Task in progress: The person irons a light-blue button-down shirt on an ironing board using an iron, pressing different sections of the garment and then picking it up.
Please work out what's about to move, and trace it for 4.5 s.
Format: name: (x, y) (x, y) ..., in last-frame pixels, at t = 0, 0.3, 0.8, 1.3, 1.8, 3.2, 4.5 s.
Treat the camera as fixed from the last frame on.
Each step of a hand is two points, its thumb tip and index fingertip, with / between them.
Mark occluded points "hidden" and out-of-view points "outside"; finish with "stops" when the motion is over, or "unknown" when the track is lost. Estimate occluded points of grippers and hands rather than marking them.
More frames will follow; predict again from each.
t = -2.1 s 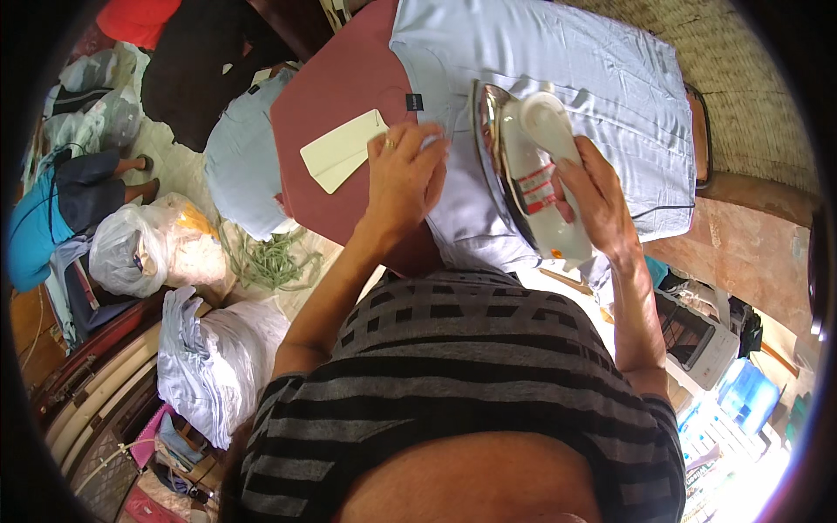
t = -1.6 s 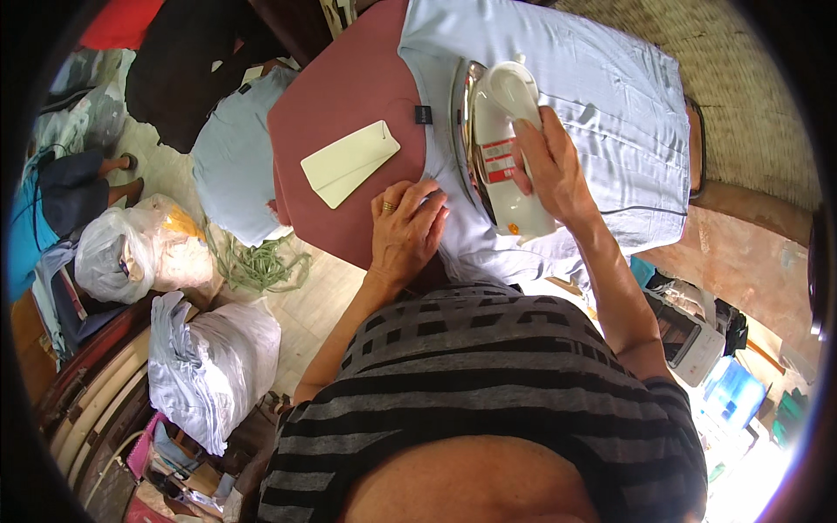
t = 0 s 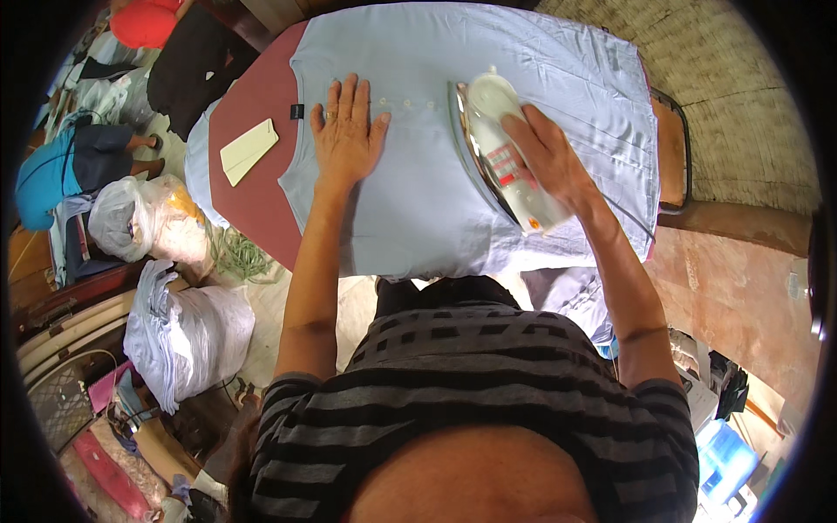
white clothes iron: (507, 154) (509, 154) (620, 212) (695, 198) (685, 176) stops
light-blue buttoned shirt: (458, 144) (458, 144) (458, 144) (458, 144) (486, 151) (359, 172) (630, 337)
left hand: (387, 117)/(363, 84) (381, 117)/(360, 83) (383, 118)/(363, 83) (426, 239)/(423, 250) (455, 271)/(451, 270) (144, 318)/(118, 294) (643, 231)/(651, 225)
right hand: (513, 148)/(500, 131) (512, 151)/(503, 129) (637, 195)/(626, 200) (707, 173)/(696, 185) (697, 149)/(688, 155) (490, 19)/(487, 21) (689, 410)/(692, 403)

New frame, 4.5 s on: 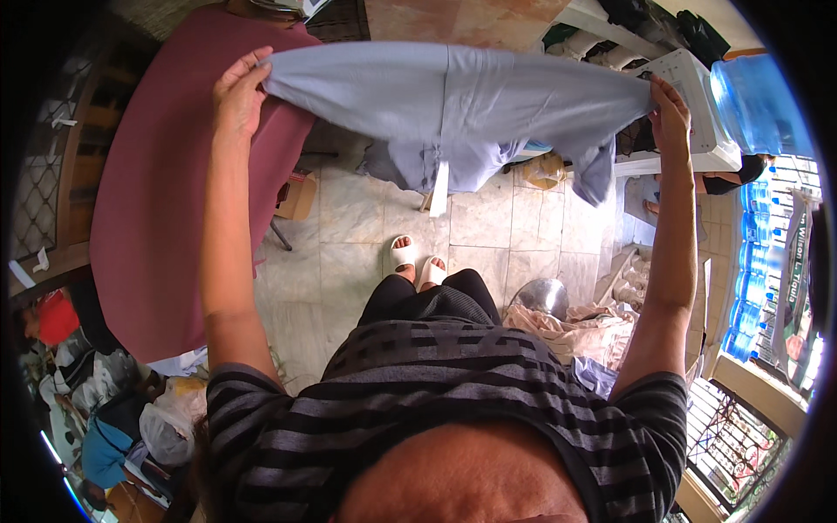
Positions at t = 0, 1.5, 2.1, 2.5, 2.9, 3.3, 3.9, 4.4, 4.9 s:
light-blue buttoned shirt: (451, 105) (435, 156) (434, 143) (430, 145) (429, 144) (429, 145) (424, 145) (424, 145) hidden
left hand: (266, 63)/(269, 50) (332, 201)/(332, 197) (445, 200)/(438, 175) (457, 217)/(456, 190) (456, 217)/(458, 189) (456, 213)/(459, 186) (411, 259)/(400, 239) (286, 308)/(283, 306) (194, 354)/(196, 352)
right hand: (654, 85)/(650, 77) (548, 202)/(546, 198) (480, 128)/(479, 115) (449, 106)/(447, 101) (442, 98)/(442, 96) (434, 100)/(434, 98) (429, 193)/(424, 192) (253, 246)/(245, 249) (157, 264)/(155, 265)

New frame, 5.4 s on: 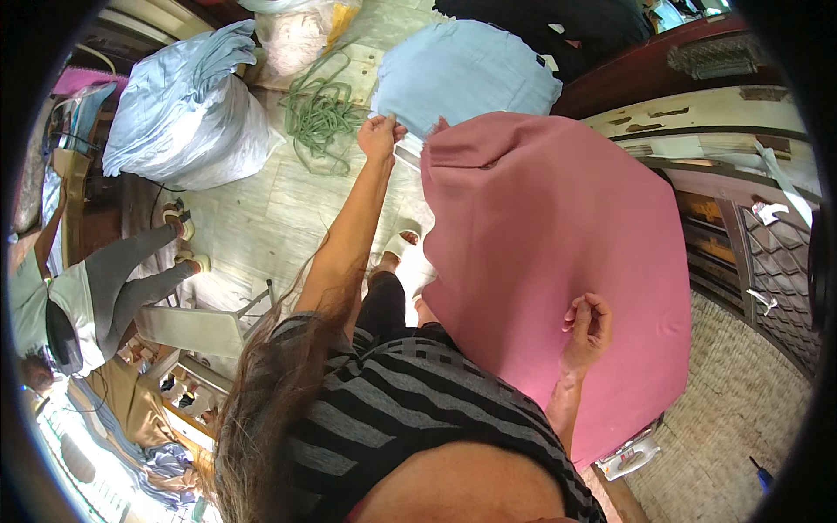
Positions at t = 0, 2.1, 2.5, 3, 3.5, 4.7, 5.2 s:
light-blue buttoned shirt: (462, 76) (581, 219) (591, 205) (585, 199) (601, 215) hidden hidden
left hand: (392, 112)/(389, 116) (540, 312)/(561, 298) (558, 287)/(563, 278) (569, 302)/(562, 280) (574, 275)/(586, 276) unknown
right hand: (582, 302)/(585, 295) (620, 366)/(635, 356) (631, 356)/(636, 353) (650, 347)/(650, 343) (674, 361)/(678, 356) unknown

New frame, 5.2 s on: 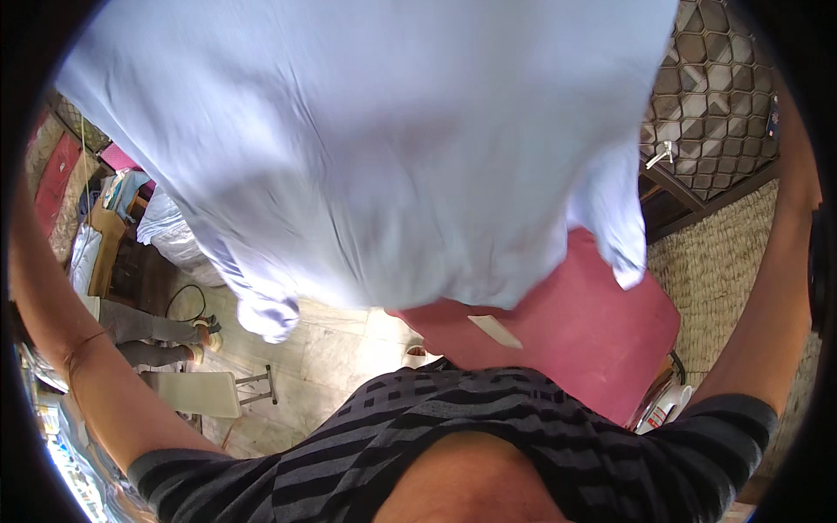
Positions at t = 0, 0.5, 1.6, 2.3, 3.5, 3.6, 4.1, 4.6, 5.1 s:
light-blue buttoned shirt: hidden (278, 128) (528, 297) (515, 287) (506, 286) (505, 282) (536, 303) (531, 309) (535, 319)

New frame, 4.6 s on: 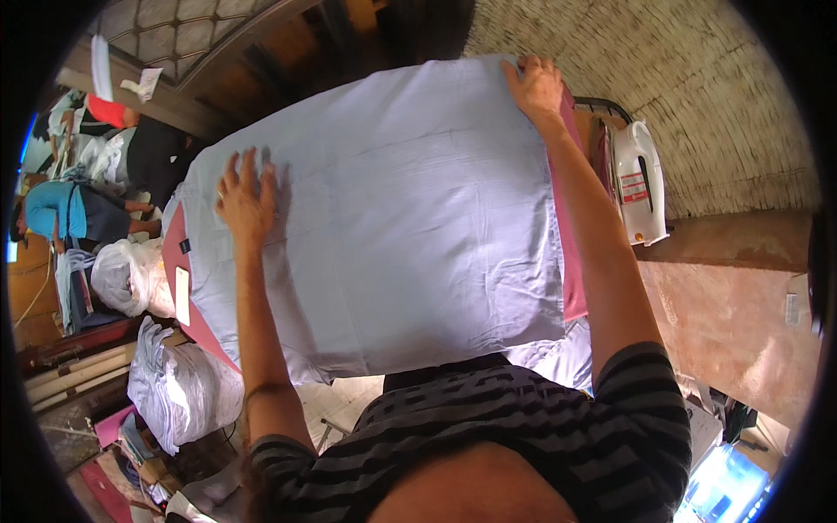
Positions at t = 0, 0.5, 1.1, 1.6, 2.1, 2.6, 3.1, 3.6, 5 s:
light-blue buttoned shirt: (386, 222) (404, 213) (404, 216) (404, 210) (365, 240) (355, 233) (373, 227) (370, 217) (370, 220)
left hand: (273, 168)/(256, 145) (231, 130)/(225, 127) (373, 155)/(342, 118) (353, 185)/(327, 153) (325, 212)/(286, 189) (227, 275)/(206, 266) (215, 200)/(206, 205) (516, 159)/(507, 132) (491, 201)/(489, 164)
right hand: (509, 69)/(527, 64) (505, 63)/(519, 60) (518, 123)/(521, 95) (525, 180)/(538, 148) (545, 168)/(537, 141) (555, 162)/(546, 137) (548, 168)/(545, 141) (540, 152)/(541, 135) (544, 184)/(541, 158)

